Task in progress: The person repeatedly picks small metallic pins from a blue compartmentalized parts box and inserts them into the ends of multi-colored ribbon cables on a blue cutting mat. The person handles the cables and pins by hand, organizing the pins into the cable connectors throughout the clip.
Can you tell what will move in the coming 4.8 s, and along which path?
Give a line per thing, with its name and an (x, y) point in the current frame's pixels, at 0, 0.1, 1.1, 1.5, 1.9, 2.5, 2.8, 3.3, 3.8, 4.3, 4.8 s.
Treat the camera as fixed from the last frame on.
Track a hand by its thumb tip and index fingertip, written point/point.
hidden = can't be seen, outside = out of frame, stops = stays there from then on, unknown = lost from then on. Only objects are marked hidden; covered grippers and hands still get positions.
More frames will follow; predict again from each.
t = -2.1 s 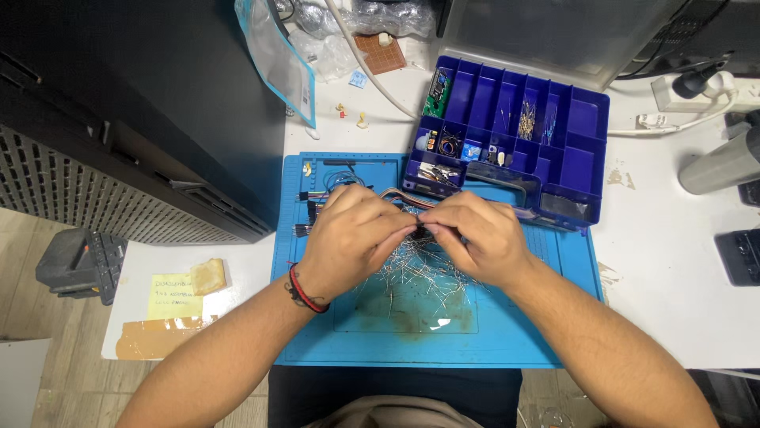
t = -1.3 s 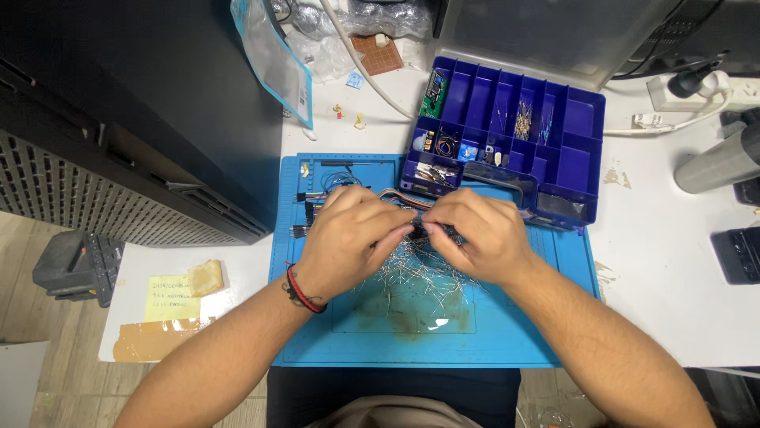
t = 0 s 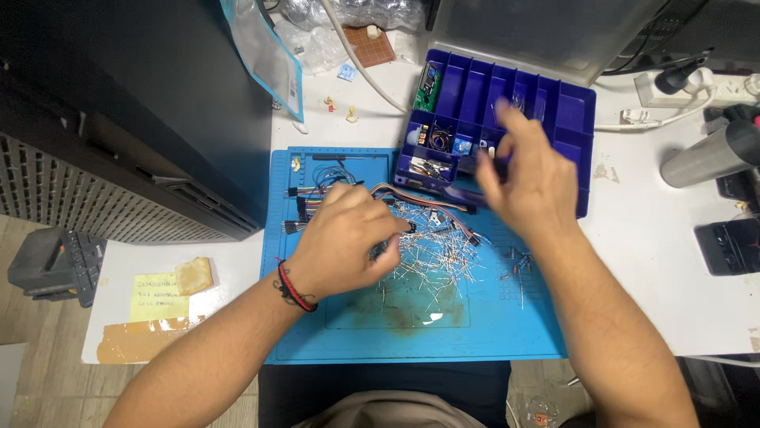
left hand: (398, 235)/(401, 233) (400, 240)/(397, 238) (393, 252)/(386, 253) (400, 230)/(391, 239) (402, 230)/(400, 234) (411, 235)/(412, 224) (415, 236)/(414, 230) (409, 230)/(415, 229) (409, 229)/(420, 225) (409, 227)/(418, 226) (410, 228)/(413, 224)
right hand: (484, 155)/(499, 109) (473, 167)/(496, 148) (419, 222)/(420, 221) (411, 250)/(414, 219) (417, 224)/(416, 221) (415, 227)/(418, 226) (418, 224)/(421, 226) (420, 225)/(421, 224) (421, 227)/(422, 225) (419, 224)/(416, 224) (419, 222)/(414, 218)

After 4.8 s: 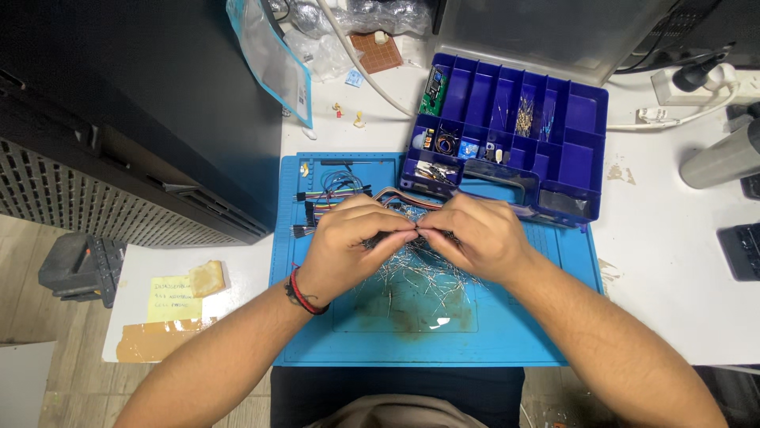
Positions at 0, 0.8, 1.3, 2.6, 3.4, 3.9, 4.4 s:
left hand: (414, 232)/(416, 229) (411, 226)/(415, 221) (408, 228)/(413, 224) (406, 225)/(407, 210) (414, 262)/(423, 246) (412, 251)/(415, 248) (411, 247)/(414, 251)
right hand: (423, 226)/(418, 222) (422, 222)/(423, 221) (423, 227)/(423, 227) (554, 110)/(558, 99) (440, 208)/(444, 208) (433, 213)/(438, 215) (434, 215)/(439, 218)

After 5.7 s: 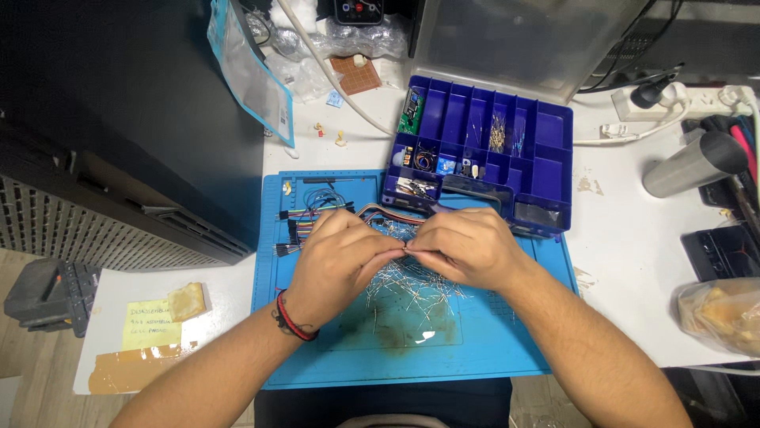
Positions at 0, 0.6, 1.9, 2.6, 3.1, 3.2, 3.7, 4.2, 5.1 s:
left hand: (398, 250)/(400, 246) (396, 249)/(400, 246) (397, 248)/(398, 252) (393, 243)/(397, 245) (383, 229)/(385, 228) (385, 233)/(387, 230) (375, 270)/(379, 262) (363, 270)/(369, 261) (392, 242)/(391, 232)
right hand: (409, 246)/(412, 251) (409, 244)/(408, 247) (407, 250)/(408, 250) (412, 245)/(413, 247) (514, 136)/(521, 138) (516, 136)/(522, 134) (455, 176)/(454, 163) (400, 252)/(402, 248) (405, 238)/(402, 237)

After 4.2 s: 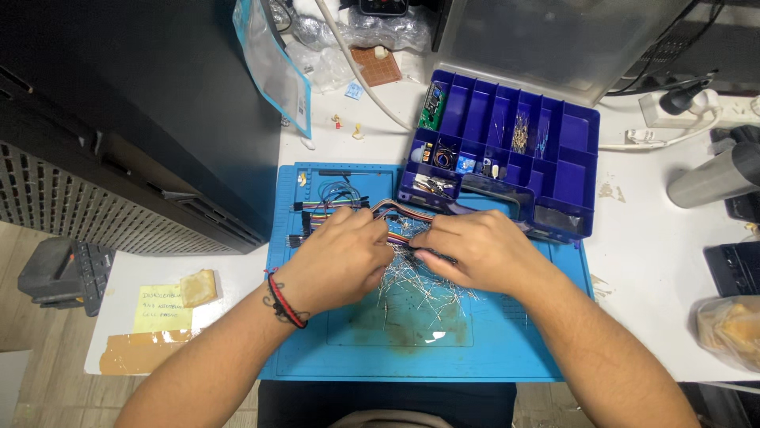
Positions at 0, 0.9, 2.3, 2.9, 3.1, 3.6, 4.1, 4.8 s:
left hand: (377, 266)/(383, 258) (409, 240)/(409, 230) (409, 244)/(417, 243) (412, 245)/(410, 251) (411, 242)/(409, 251) (410, 242)/(415, 240) (405, 237)/(411, 242) (404, 240)/(411, 242)
right hand: (417, 251)/(418, 247) (423, 236)/(420, 235) (421, 239)/(424, 238) (421, 245)/(423, 245) (420, 244)/(422, 244) (417, 245)/(425, 244) (426, 240)/(429, 241) (421, 246)/(422, 244)

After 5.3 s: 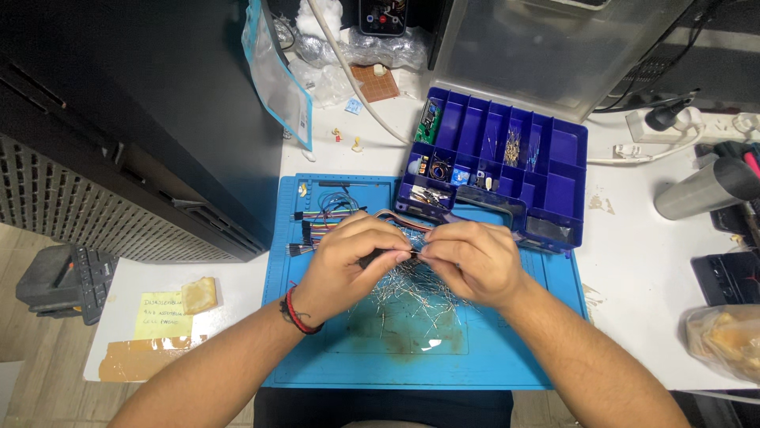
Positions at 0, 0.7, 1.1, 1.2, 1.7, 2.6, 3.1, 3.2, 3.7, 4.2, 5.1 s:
left hand: (408, 249)/(412, 251) (396, 230)/(398, 228) (392, 227)/(397, 226) (379, 219)/(393, 217) (343, 213)/(353, 198) (404, 246)/(407, 236) (406, 252)/(411, 251) (405, 250)/(410, 249) (405, 252)/(412, 247) (407, 255)/(408, 248) (408, 252)/(414, 247)
right hand: (425, 255)/(425, 253) (529, 143)/(526, 142) (520, 147)/(525, 116) (507, 161)/(531, 172) (398, 258)/(393, 249) (419, 243)/(425, 248) (411, 252)/(416, 252) (412, 251)/(415, 250) (419, 249)/(418, 250) (417, 254)/(418, 254) (420, 247)/(419, 252)

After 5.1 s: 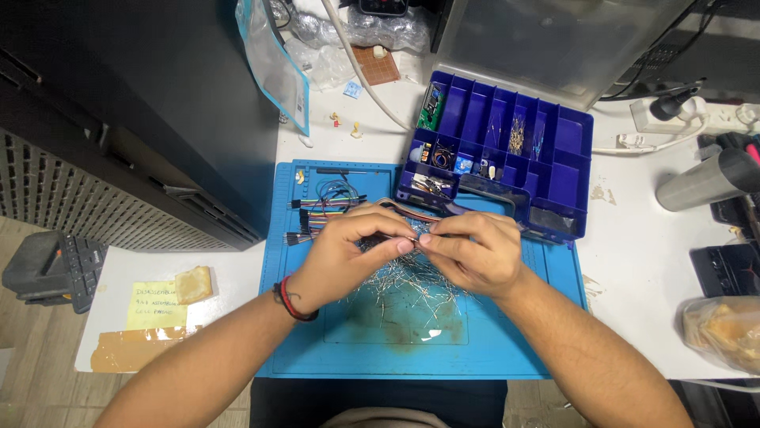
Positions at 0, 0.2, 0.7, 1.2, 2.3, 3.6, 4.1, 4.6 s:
left hand: (410, 244)/(416, 238) (407, 237)/(410, 232) (409, 240)/(412, 239) (406, 243)/(410, 244) (404, 236)/(407, 235) (376, 226)/(400, 230) (392, 246)/(408, 253) (403, 300)/(411, 273)
right hand: (422, 238)/(421, 243) (409, 251)/(413, 246) (416, 239)/(418, 231) (423, 231)/(420, 236) (423, 228)/(425, 231) (467, 190)/(474, 202) (494, 212)/(484, 236) (475, 217)/(457, 247)

